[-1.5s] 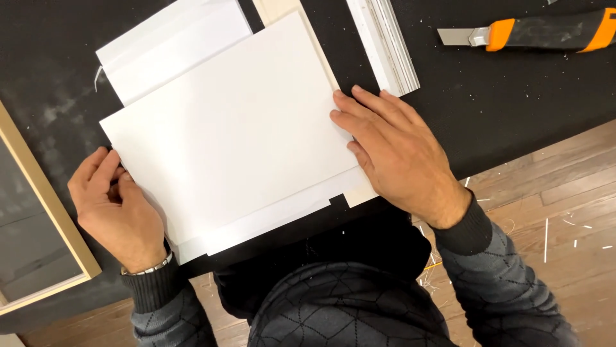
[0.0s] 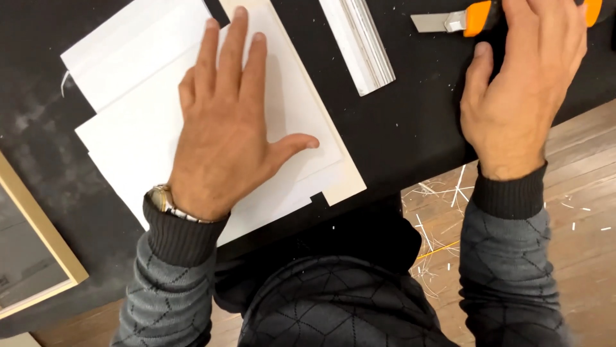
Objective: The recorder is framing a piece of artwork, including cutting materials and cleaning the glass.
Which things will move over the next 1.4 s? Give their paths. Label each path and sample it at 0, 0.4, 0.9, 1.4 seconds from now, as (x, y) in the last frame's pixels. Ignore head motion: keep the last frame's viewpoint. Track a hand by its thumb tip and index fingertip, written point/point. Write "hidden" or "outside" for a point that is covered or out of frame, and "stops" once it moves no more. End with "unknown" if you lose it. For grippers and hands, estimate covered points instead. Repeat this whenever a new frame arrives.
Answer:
orange and black utility knife: (515, 15) (509, 19) (392, 81) (373, 80)
large white paper sheet: (210, 141) (206, 143) (224, 150) (224, 150)
left hand: (312, 145)/(252, 41) (320, 152)/(269, 50) (339, 160)/(287, 57) (342, 160)/(290, 58)
right hand: (489, 72)/(505, 17) (491, 64)/(505, 19) (383, 88)/(410, 19) (363, 84)/(380, 49)

